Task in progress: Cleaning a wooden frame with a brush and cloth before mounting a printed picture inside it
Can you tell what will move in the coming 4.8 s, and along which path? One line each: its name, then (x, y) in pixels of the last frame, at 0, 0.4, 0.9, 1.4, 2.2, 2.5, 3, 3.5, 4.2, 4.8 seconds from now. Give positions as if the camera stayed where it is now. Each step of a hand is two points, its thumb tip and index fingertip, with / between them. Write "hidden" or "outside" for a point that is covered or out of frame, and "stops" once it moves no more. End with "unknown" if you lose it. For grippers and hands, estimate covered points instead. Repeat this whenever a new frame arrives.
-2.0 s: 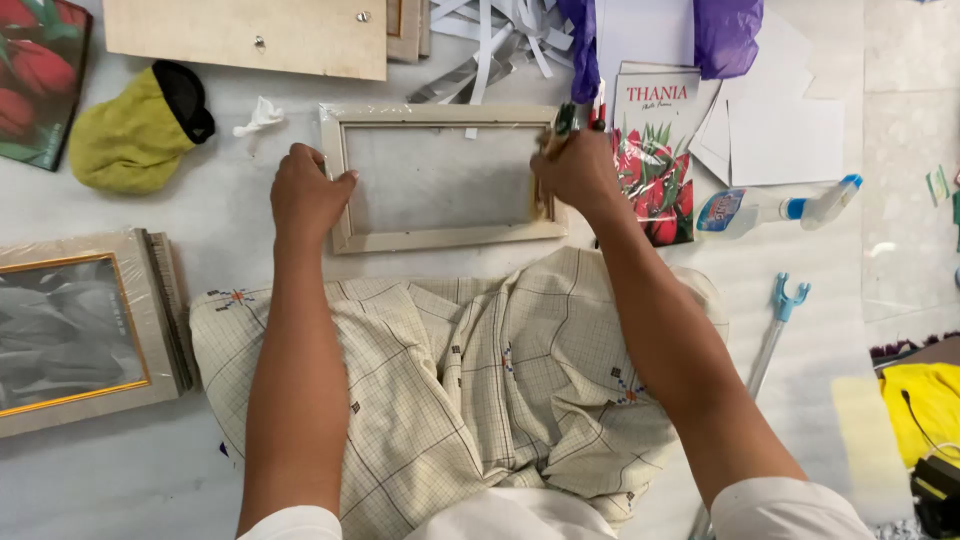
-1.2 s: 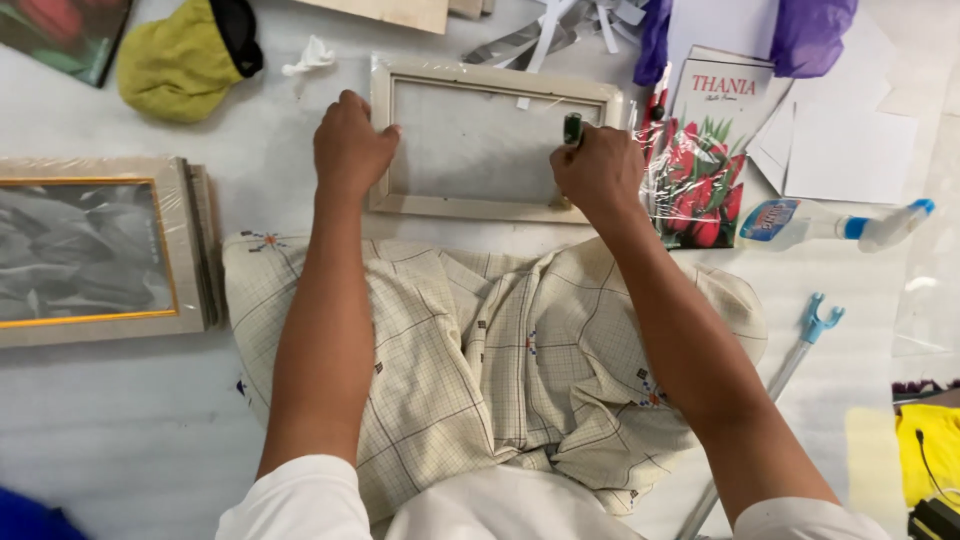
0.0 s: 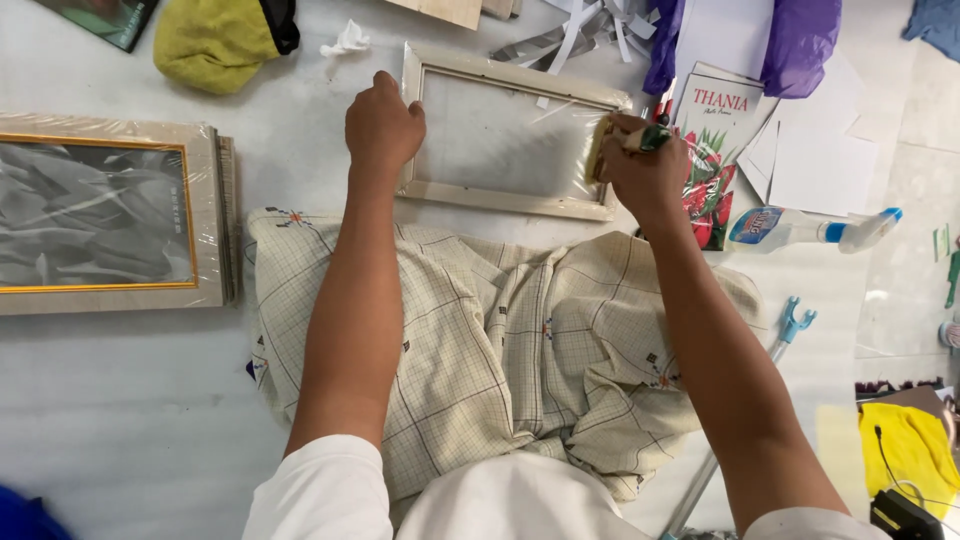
wooden paintbrush with green-tipped handle: (618, 145) (512, 161) (646, 134) (615, 123) (487, 123) (637, 113) (606, 157) (572, 69) (304, 133) (322, 150)
pale wooden picture frame with clear pane: (513, 133) (520, 138) (522, 139) (521, 136) (524, 135) (525, 141) (529, 141) (523, 133) (516, 116) (534, 147)
left hand: (412, 107)/(392, 98) (411, 112)/(398, 102) (419, 111)/(404, 100) (418, 108)/(404, 97) (417, 110)/(404, 97) (420, 112)/(407, 99) (421, 108)/(408, 95) (425, 111)/(407, 95) (463, 113)/(400, 56) (464, 128)/(413, 78)
right hand: (613, 142)/(614, 117) (484, 155)/(489, 128) (630, 122)/(638, 114) (593, 120)/(599, 95) (482, 138)/(483, 106) (628, 123)/(634, 96) (603, 161)/(607, 147) (560, 78)/(563, 40) (298, 124)/(311, 100) (548, 186)/(544, 176)

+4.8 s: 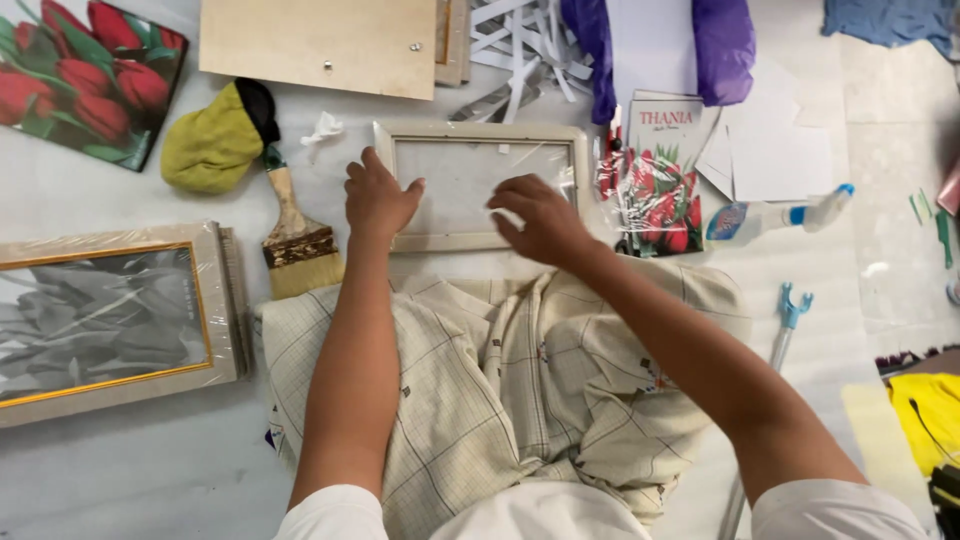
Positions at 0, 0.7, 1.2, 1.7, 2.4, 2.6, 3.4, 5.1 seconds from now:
pale wooden picture frame with clear pane: (482, 186) (480, 172) (471, 176) (470, 190) (465, 191) (466, 192) (532, 221) (532, 221)
red tulip THANIA print with grey back: (663, 177) (663, 177) (637, 164) (636, 181) (658, 170) (693, 156) (819, 189) hidden
left hand: (422, 185)/(370, 155) (409, 201)/(366, 177) (389, 179)/(353, 161) (388, 175)/(355, 151) (386, 174)/(354, 153) (385, 174)/(354, 154) (580, 317)/(560, 268) (671, 356)/(650, 297)
right hand: (497, 215)/(490, 208) (636, 154)/(637, 150) (682, 135)/(687, 122) (668, 132)/(698, 124) (714, 124)/(721, 126) (769, 114)/(775, 119) (895, 293)/(892, 245) unknown

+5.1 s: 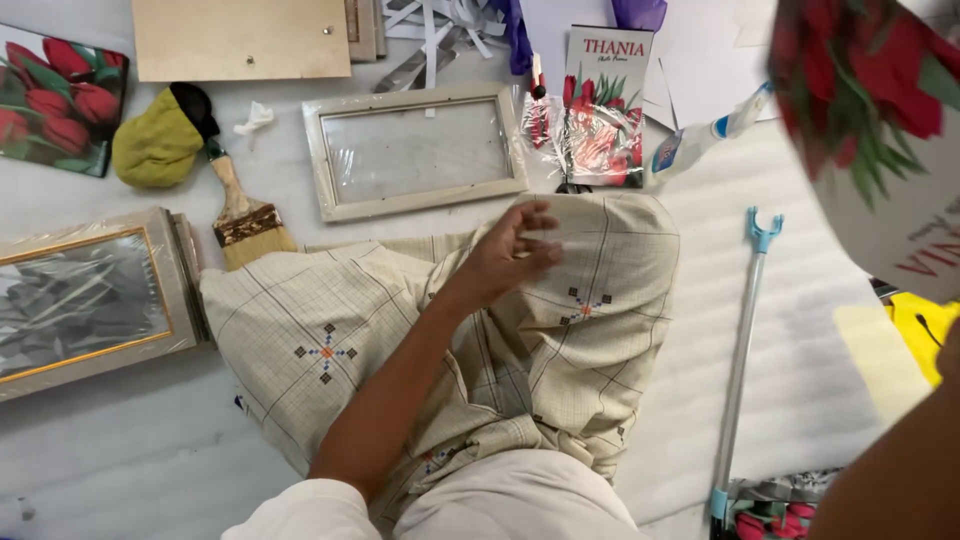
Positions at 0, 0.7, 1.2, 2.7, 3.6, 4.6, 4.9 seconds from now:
pale wooden picture frame with clear pane: (415, 152) (415, 152) (416, 170) (420, 188) stops
red tulip THANIA print with grey back: hidden (275, 46) (210, 88) (394, 108) (412, 159) (416, 180) (415, 182)
left hand: (559, 248)/(552, 206) (258, 145)/(249, 127) (213, 140)/(212, 135) (268, 137)/(275, 104) (335, 187)/(317, 159) (340, 203)/(328, 181) (347, 205)/(323, 175)

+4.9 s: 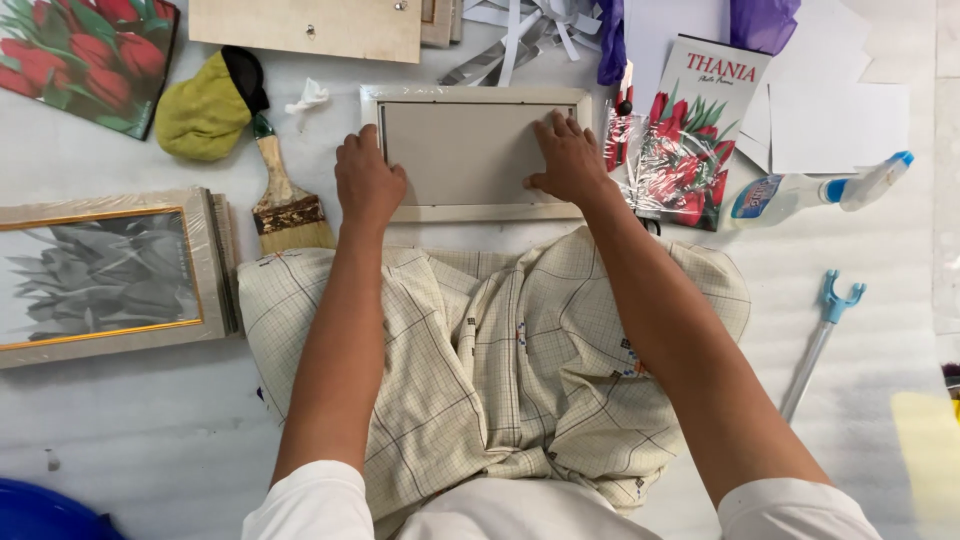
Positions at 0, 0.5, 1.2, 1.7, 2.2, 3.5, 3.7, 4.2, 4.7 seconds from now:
clear plastic film sheet: (660, 165) (660, 165) (660, 165) (660, 165) (682, 129) (503, 124) (505, 129) (478, 131) (483, 135)
left hand: (401, 167)/(379, 129) (454, 185)/(421, 130) (454, 185)/(422, 129) (467, 175)/(439, 148) outside (447, 115)/(451, 140) (460, 121)/(449, 139) (414, 149)/(408, 149) (408, 142)/(404, 139)
right hand: (529, 184)/(536, 124) (519, 195)/(526, 126) (523, 192)/(526, 125) (525, 187)/(527, 121) (708, 107)/(726, 116) (527, 97)/(526, 66) (556, 115)/(559, 86) (550, 161)/(551, 123) (553, 157)/(564, 123)

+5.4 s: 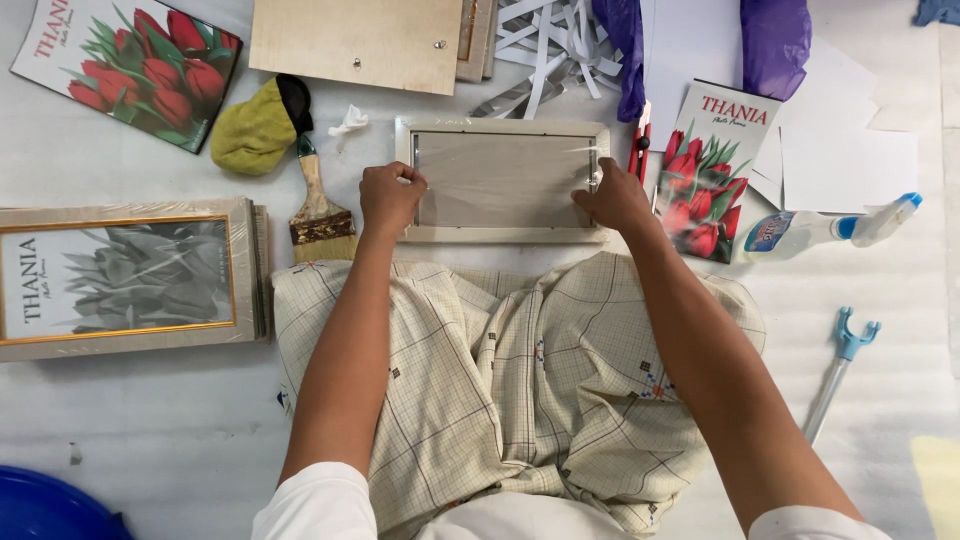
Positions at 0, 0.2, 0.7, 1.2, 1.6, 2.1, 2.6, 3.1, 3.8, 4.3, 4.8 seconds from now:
clear plastic film sheet: (502, 180) (501, 183) (498, 184) (499, 184) (496, 185) (498, 185) (498, 185) (501, 178) (498, 179) (494, 181) (528, 168)
left hand: (417, 183)/(418, 186) (417, 189)/(417, 191) (419, 185)/(412, 187) (473, 203)/(460, 164) (469, 218)/(454, 172) (464, 218)/(451, 171) (465, 219)/(451, 175) (430, 181)/(389, 153) (430, 196)/(384, 179) (429, 185)/(398, 167) (433, 193)/(414, 182)
right hand: (578, 196)/(601, 165) (576, 195)/(599, 166) (573, 204)/(589, 175) (565, 207)/(583, 175) (545, 241)/(568, 188) (540, 224)/(558, 180) (534, 225)/(539, 174) (572, 193)/(612, 165) (567, 197)/(606, 180) (516, 219)/(523, 199) (585, 170)/(587, 167)

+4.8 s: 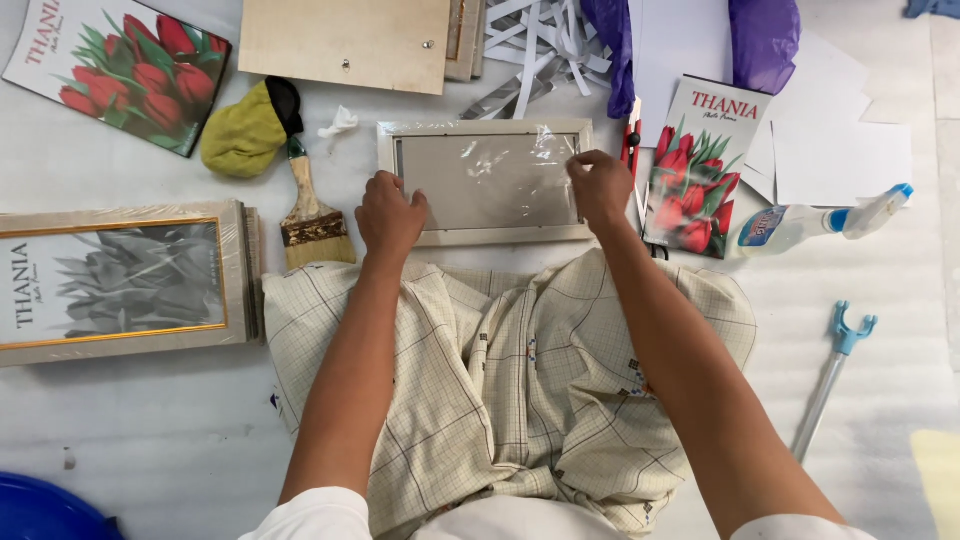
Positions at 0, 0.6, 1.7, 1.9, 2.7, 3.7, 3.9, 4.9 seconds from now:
red tulip THANIA print with grey back: (489, 183) (488, 178) (485, 175) (484, 175) (484, 177) (480, 168) (449, 160) (663, 204)
clear plastic film sheet: (513, 168) (578, 163) (651, 170) stops
left hand: (419, 195)/(400, 185) (441, 209)/(397, 197) (445, 204)/(406, 197) (444, 204)/(405, 198) (444, 202)/(410, 194) (408, 182)/(410, 188) (382, 174)/(392, 169) (309, 187)/(292, 189)
right hand: (569, 168)/(570, 165) (530, 197)/(543, 181) (536, 197)/(567, 178) (535, 199)/(563, 181) (527, 202)/(561, 184) (532, 194)/(568, 181) (529, 174)/(562, 175) (756, 308)/(772, 307)

